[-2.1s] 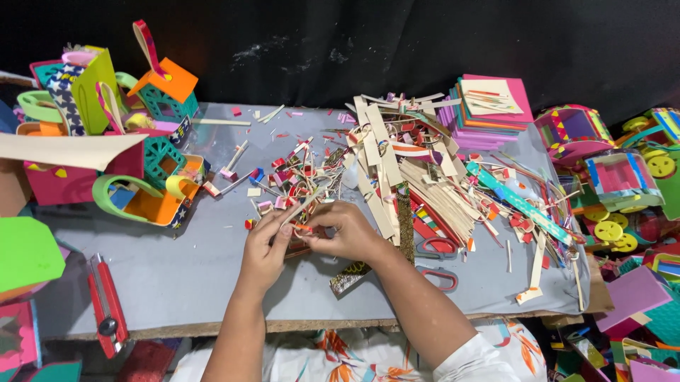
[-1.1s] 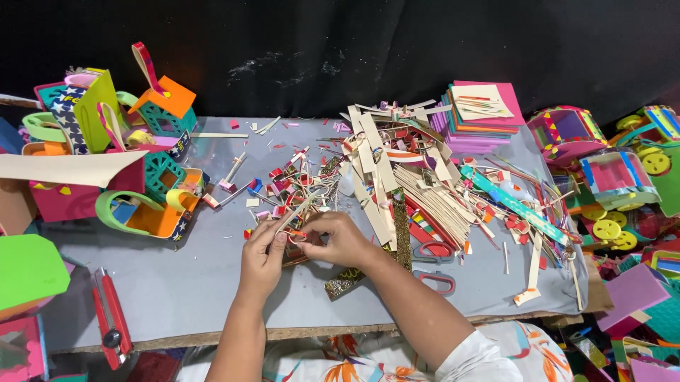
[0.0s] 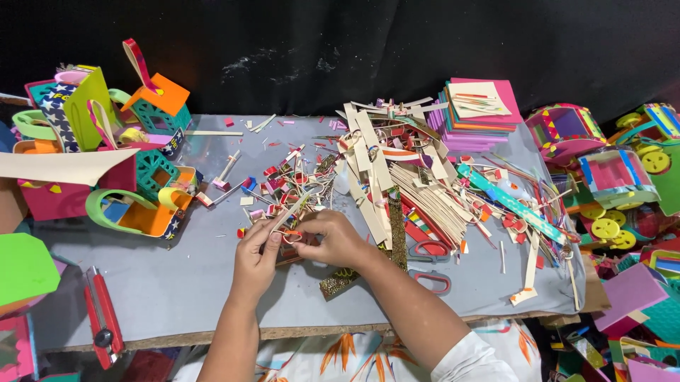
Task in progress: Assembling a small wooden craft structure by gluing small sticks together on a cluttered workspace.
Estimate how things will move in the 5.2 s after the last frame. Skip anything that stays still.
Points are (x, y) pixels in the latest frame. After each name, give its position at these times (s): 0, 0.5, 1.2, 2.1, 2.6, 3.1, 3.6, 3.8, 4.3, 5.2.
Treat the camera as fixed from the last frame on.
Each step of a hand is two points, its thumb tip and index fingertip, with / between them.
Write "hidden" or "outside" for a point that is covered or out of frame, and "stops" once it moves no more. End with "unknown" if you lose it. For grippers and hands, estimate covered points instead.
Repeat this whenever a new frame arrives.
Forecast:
gold-patterned strip with cream back: (290, 212) (285, 213) (292, 213) (300, 215) (277, 233) (261, 238) (276, 218) (275, 223) (295, 205) (288, 212)
left hand: (276, 230)/(285, 211) (271, 231)/(279, 209) (271, 236)/(278, 210) (277, 240)/(281, 218) (243, 237)/(253, 222) (273, 234)/(272, 230) (245, 242)/(229, 236) (235, 246)/(202, 241) (282, 238)/(277, 239) (278, 238)/(269, 232)
right hand: (296, 243)/(292, 238) (295, 240)/(290, 232) (294, 237)/(292, 230) (308, 223)/(301, 212) (320, 218)/(310, 185) (301, 226)/(298, 222) (319, 219)/(326, 218) (322, 221)/(325, 219) (315, 223)/(322, 213) (308, 231)/(303, 208)

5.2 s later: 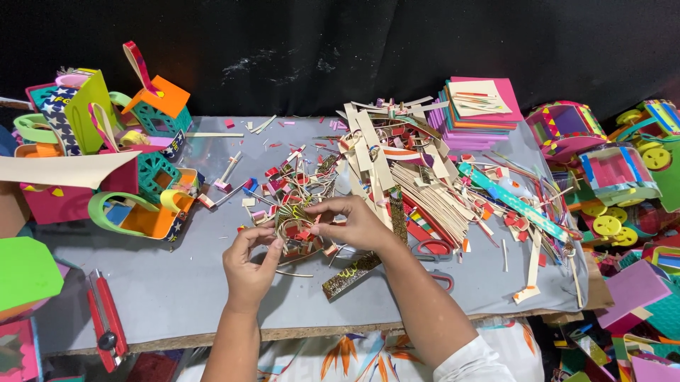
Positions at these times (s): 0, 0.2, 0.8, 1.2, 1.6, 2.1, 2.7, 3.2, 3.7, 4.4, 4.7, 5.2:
gold-patterned strip with cream back: (290, 212) (290, 213) (287, 214) (302, 223) (376, 124) (423, 120) stops
gold-patterned strip with cream back: (353, 274) (353, 274) (353, 274) (353, 274) (353, 274) (353, 274) (357, 278) (376, 217) (286, 234) (258, 231) (238, 233) (218, 234)
left hand: (280, 238)/(271, 233) (281, 240)/(273, 234) (274, 237)/(268, 233) (264, 235)/(257, 230) (240, 229)/(244, 226) (227, 228)/(235, 224) (217, 228)/(227, 223) (230, 225)/(238, 222) (267, 232)/(276, 235) (254, 226)/(258, 232) (231, 229)/(231, 231) (211, 232)/(214, 227)
right hand: (310, 231)/(304, 208) (307, 233)/(301, 211) (313, 232)/(311, 216) (322, 211)/(320, 209) (407, 156)/(409, 148) (440, 147)/(461, 135) (383, 263)/(365, 247) (381, 220)/(376, 214) (302, 243)/(300, 239) (334, 229)/(332, 229) (351, 252)/(355, 247) (366, 210)/(366, 207)

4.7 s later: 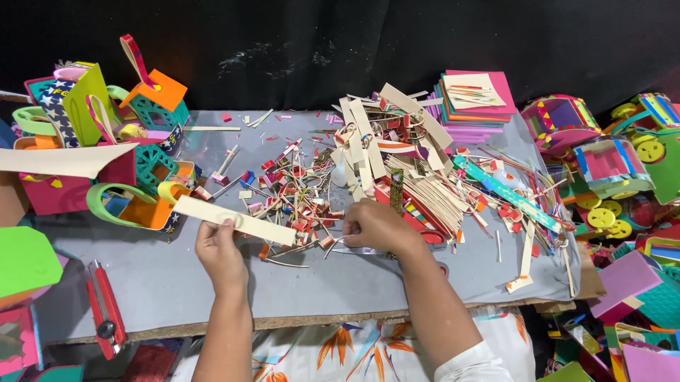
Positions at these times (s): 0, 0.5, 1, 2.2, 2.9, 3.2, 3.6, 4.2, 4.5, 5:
gold-patterned strip with cream back: (235, 221) (216, 222) (221, 222) (267, 240) (260, 226) (264, 229) (281, 226) (278, 224) (270, 223) (281, 225)
thin stick with red foam piece: hidden hidden (312, 216) (283, 216) (284, 242) (283, 254) (293, 233) (288, 231) (291, 227) (296, 232)
left hand: (228, 220)/(229, 222) (209, 223)/(212, 218) (211, 218)/(217, 225) (276, 228)/(259, 224) (243, 214)/(252, 215) (250, 215)/(257, 216) (279, 227)/(275, 223) (279, 230)/(267, 225) (268, 227)/(257, 224) (280, 232)/(272, 229)
right hand: (348, 243)/(352, 238) (362, 201)/(362, 199) (331, 217)/(325, 215) (301, 218)/(298, 207) (297, 261)/(294, 257) (297, 266)/(291, 266) (305, 235)/(298, 235) (297, 235)/(291, 238) (310, 228)/(304, 223) (298, 230)/(296, 229)

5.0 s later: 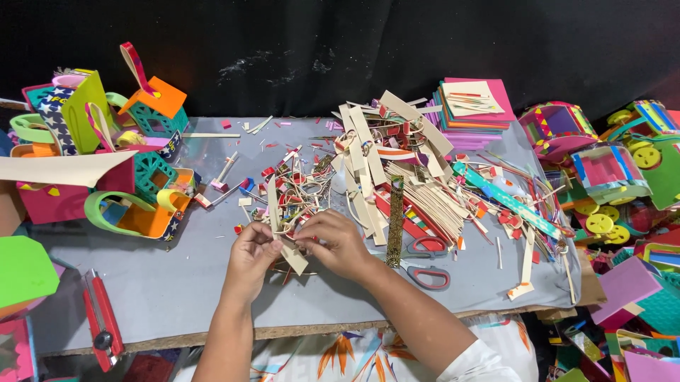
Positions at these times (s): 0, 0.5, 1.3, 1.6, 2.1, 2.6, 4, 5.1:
thin stick with red foam piece: (295, 240) (298, 233) (300, 236) (301, 237) (303, 236) (301, 244) (290, 258) (293, 262)
small white glue bottle: (339, 181) (339, 181) (339, 181) (339, 181) (339, 181) (339, 181) (362, 196) (347, 208)
left hand: (279, 240)/(271, 237) (278, 239)/(266, 236) (281, 241)/(268, 236) (281, 242)/(266, 239) (280, 247)/(264, 247) (282, 245)/(267, 250) (270, 239)/(250, 247) (269, 240)/(254, 248)
right hand: (297, 239)/(295, 238) (292, 247)/(289, 245) (295, 245)/(297, 245) (296, 245)/(296, 248) (295, 248)/(291, 248) (349, 191)/(356, 170) (361, 203)/(361, 190) (342, 211)/(342, 204)

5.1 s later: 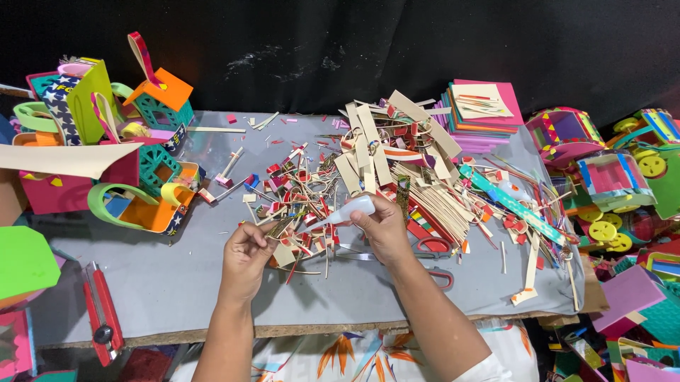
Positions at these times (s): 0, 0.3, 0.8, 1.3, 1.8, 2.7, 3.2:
gold-patterned strip with cream back: (279, 238) (281, 237) (292, 237) (291, 237) (293, 238) stops

